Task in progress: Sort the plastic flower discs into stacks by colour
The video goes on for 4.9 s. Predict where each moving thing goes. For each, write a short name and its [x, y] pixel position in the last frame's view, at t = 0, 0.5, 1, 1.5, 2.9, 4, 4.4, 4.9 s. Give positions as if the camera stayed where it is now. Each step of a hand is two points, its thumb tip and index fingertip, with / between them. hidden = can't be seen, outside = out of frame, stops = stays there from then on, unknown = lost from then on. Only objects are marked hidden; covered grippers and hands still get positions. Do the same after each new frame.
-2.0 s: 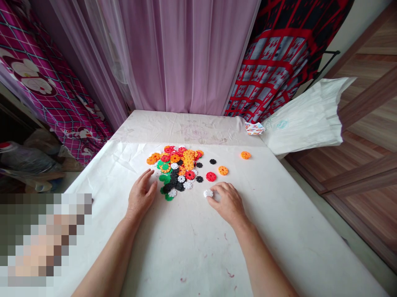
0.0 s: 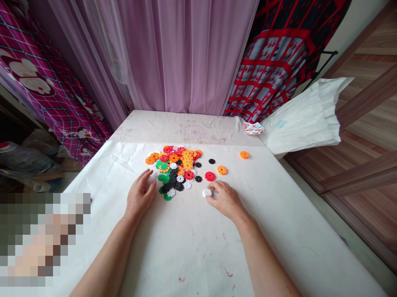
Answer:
small white flower disc: [187, 185] [187, 185] [188, 185] [208, 192] hidden hidden hidden hidden
small white flower disc: [180, 178] [180, 178] [180, 178] [180, 178] [180, 179] [197, 192] hidden hidden
left hand: [154, 181]/[153, 171] [154, 182]/[154, 172] [154, 182]/[154, 172] [154, 181]/[153, 172] [159, 184]/[157, 172] [162, 190]/[169, 186] stops
right hand: [210, 195]/[208, 191] [187, 189]/[189, 185] [190, 189]/[188, 181] [211, 195]/[210, 188] [182, 183]/[180, 177] [194, 192]/[188, 192] [173, 196]/[169, 190] [171, 196]/[172, 191]

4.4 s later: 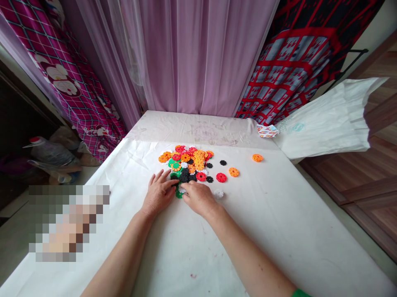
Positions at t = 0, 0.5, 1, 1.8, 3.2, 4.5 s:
small white flower disc: [182, 190] [184, 190] [221, 191] hidden hidden hidden
small white flower disc: hidden hidden hidden hidden [204, 173] [215, 173]
red flower disc: [201, 177] [201, 177] [201, 177] [198, 178] [197, 193] [197, 193]
right hand: [185, 194]/[181, 188] [183, 193]/[184, 188] [224, 193]/[221, 189] [203, 181]/[199, 182] [226, 189]/[222, 184] [214, 178]/[212, 173]

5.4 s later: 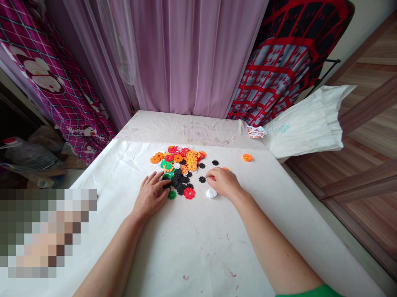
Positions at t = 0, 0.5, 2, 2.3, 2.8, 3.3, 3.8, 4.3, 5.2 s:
small white flower disc: hidden hidden [191, 174] [191, 174] [191, 174] [191, 174] [191, 174] [194, 172] [212, 191]
orange flower disc: [192, 166] [186, 169] [183, 180] stops
right hand: [210, 179]/[206, 180] [187, 173]/[186, 165] [206, 178]/[200, 170] [218, 194]/[209, 185] [216, 197]/[204, 190] [208, 183]/[203, 180] [192, 178]/[190, 171] [194, 177]/[194, 172] [214, 195]/[210, 189]

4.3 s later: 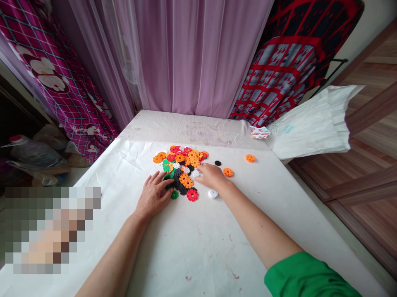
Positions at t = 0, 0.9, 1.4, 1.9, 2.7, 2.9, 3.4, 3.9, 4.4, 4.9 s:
stack of white flower discs: [212, 194] [212, 194] [212, 194] [212, 194] [212, 194] [212, 194] [212, 194] [212, 194] [211, 195] [239, 183]
small white flower disc: [196, 172] [214, 191] hidden hidden hidden hidden hidden hidden hidden hidden
small white flower disc: hidden [197, 170] [197, 170] [197, 170] [198, 170] [213, 173] [216, 192] hidden hidden hidden
right hand: [196, 178]/[196, 172] [216, 196]/[212, 190] [218, 197]/[208, 197] [209, 175]/[205, 175] [200, 171]/[201, 172] [211, 173]/[212, 180] [214, 193]/[219, 194] [219, 201]/[206, 188] [216, 200]/[208, 197] [241, 188]/[235, 183]

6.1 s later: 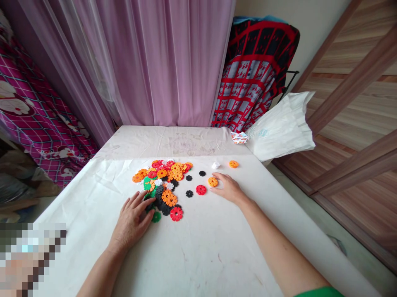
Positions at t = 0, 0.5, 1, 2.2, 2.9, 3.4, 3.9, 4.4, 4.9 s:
stack of orange flower discs: [213, 181] [219, 180] [229, 177] [235, 162] stops
left hand: [152, 209]/[155, 200] [151, 210]/[154, 200] [153, 211]/[155, 201] [150, 212]/[154, 200] [154, 208]/[154, 197] [164, 226]/[153, 208] [165, 223]/[155, 205] [177, 209]/[163, 190] [172, 168]/[166, 161]
right hand: [212, 188]/[212, 176] [217, 184]/[219, 175] [227, 180]/[229, 175] [234, 164]/[235, 162] [236, 196]/[232, 196] [224, 207]/[218, 204] [206, 200]/[205, 187] [202, 189]/[198, 186] [206, 185]/[206, 181]

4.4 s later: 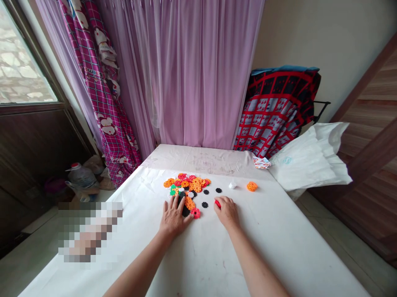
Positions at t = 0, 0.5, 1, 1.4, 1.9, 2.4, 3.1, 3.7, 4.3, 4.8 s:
red flower disc: [195, 213] [195, 213] [195, 213] [195, 218] [199, 216] [228, 200] [226, 202] hidden hidden hidden
red flower disc: hidden hidden hidden hidden hidden hidden hidden [180, 203] [190, 204] [228, 203]
left hand: [193, 214]/[184, 197] [193, 180]/[190, 174] [197, 205]/[194, 191] [182, 229]/[180, 206] [181, 218]/[184, 205] [175, 215]/[178, 205] [162, 205]/[163, 198] [160, 202]/[163, 198] [154, 199]/[154, 196] [155, 199]/[152, 194]
right hand: [217, 203]/[214, 200] [222, 200]/[222, 197] [223, 200]/[221, 196] [197, 210]/[194, 204] [197, 217]/[199, 211] [227, 203]/[227, 199] [227, 204]/[227, 200] [201, 208]/[197, 205] [191, 206]/[189, 199] [228, 203]/[228, 199]

